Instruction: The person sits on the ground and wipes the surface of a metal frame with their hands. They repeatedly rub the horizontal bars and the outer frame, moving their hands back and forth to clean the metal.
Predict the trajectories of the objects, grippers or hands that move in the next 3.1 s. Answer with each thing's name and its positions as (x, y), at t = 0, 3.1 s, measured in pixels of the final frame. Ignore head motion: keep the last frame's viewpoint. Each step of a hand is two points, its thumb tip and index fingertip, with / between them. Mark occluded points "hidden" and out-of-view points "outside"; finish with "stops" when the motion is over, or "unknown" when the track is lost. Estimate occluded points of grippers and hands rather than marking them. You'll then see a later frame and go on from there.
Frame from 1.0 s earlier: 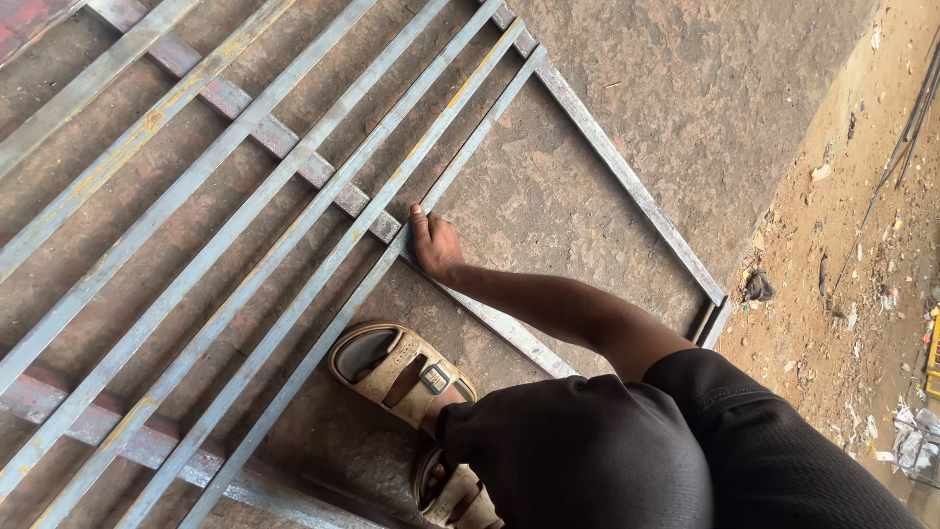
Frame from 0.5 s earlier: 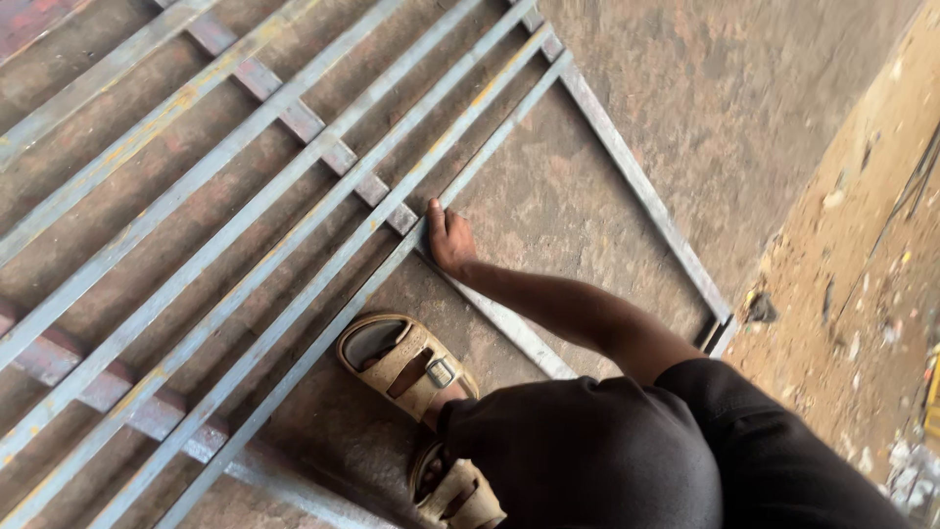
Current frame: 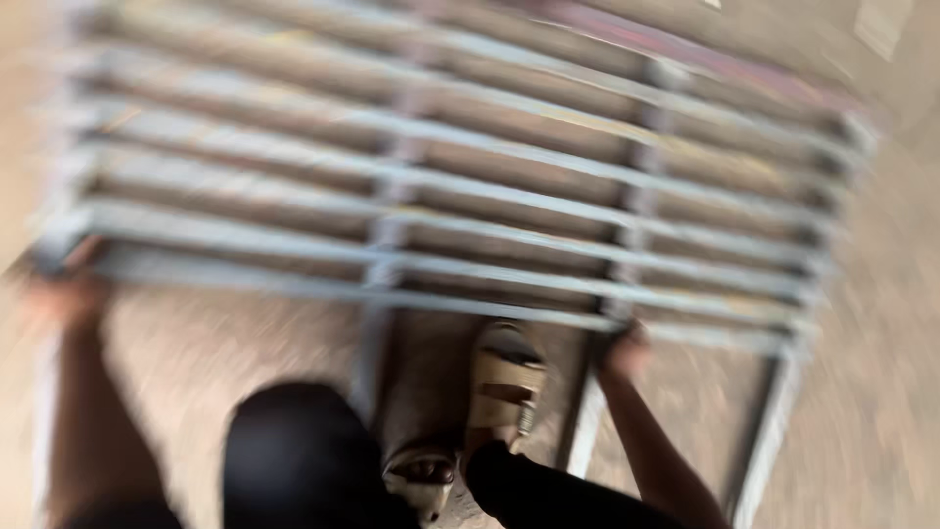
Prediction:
grey flat metal bar: (496, 309) (519, 393)
grey flat metal bar: (507, 232) (471, 299)
right hand: (634, 307)/(620, 311) (769, 309)/(781, 306)

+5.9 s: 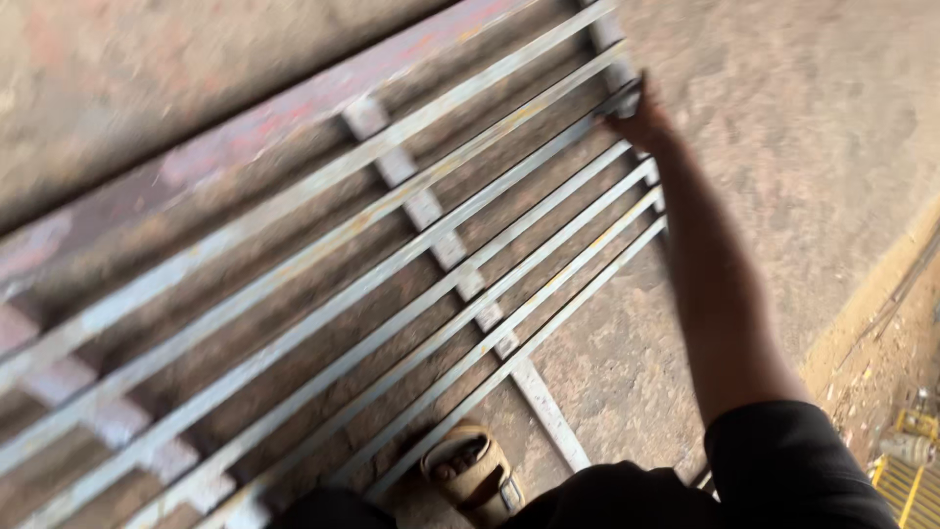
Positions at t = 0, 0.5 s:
grey flat metal bar: (294, 338) (330, 272)
right hand: (587, 122)/(641, 62) (455, 150)/(461, 81)

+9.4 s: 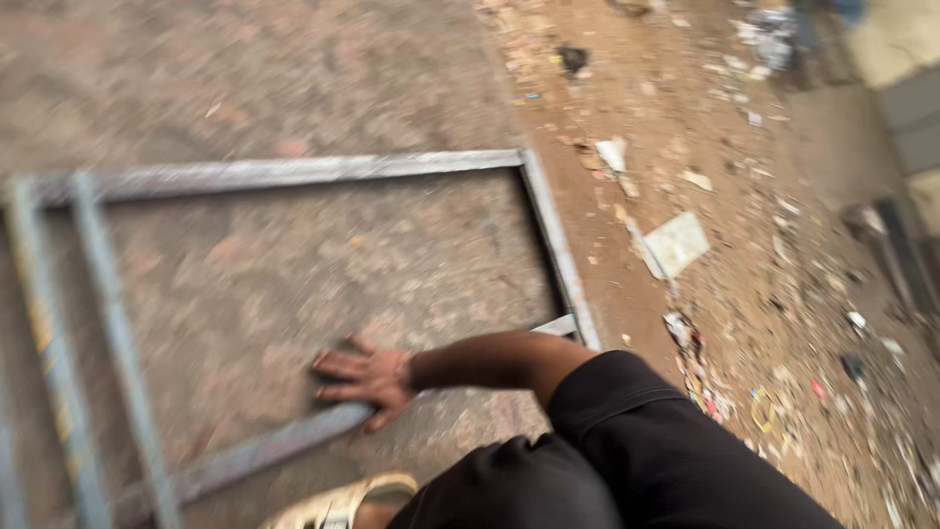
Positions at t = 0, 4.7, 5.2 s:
right hand: (369, 430)/(321, 391) (347, 453)/(290, 407) (347, 451)/(294, 401)

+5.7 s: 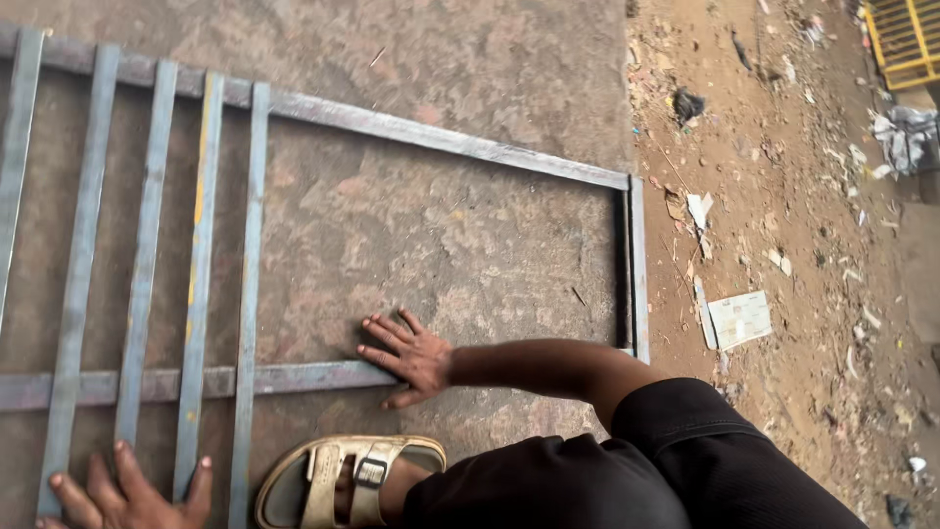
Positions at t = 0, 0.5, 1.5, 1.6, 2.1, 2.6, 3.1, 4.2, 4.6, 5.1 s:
right hand: (387, 406)/(357, 345) (384, 403)/(360, 341) (407, 363)/(384, 302) (408, 361)/(385, 300) (409, 358)/(387, 296) (411, 355)/(391, 293) (409, 350)/(390, 287) (410, 346)/(398, 279) (412, 344)/(404, 277) (409, 332)/(404, 266)

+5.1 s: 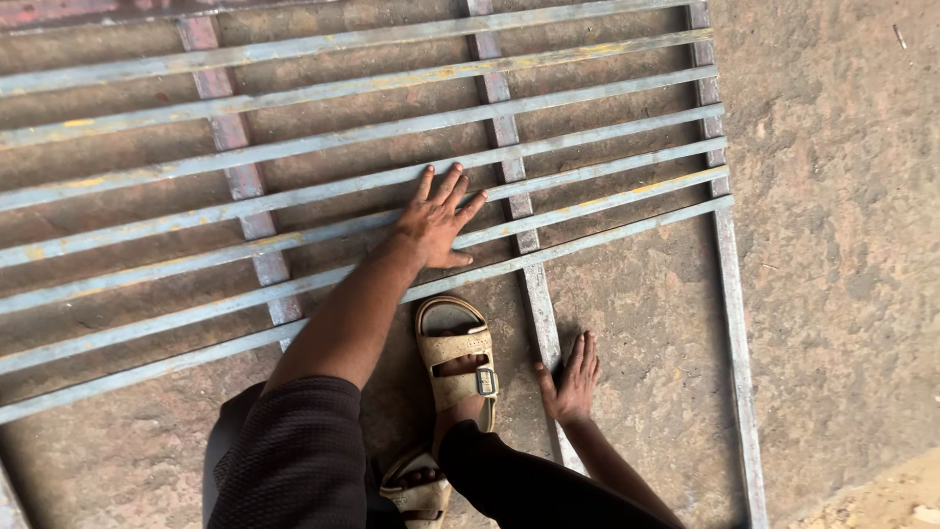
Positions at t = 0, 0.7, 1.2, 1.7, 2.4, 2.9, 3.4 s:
left hand: (469, 265)/(483, 192) (394, 219)/(372, 149) (374, 211)/(353, 148) (396, 231)/(374, 175) (415, 255)/(392, 206) (417, 254)/(395, 211) (372, 252)/(331, 195)
right hand: (541, 366)/(586, 335) (518, 352)/(563, 322) (516, 345)/(558, 312) (460, 197)/(501, 139) (414, 135)/(439, 83) (448, 112)/(480, 69) (653, 328)/(595, 329)

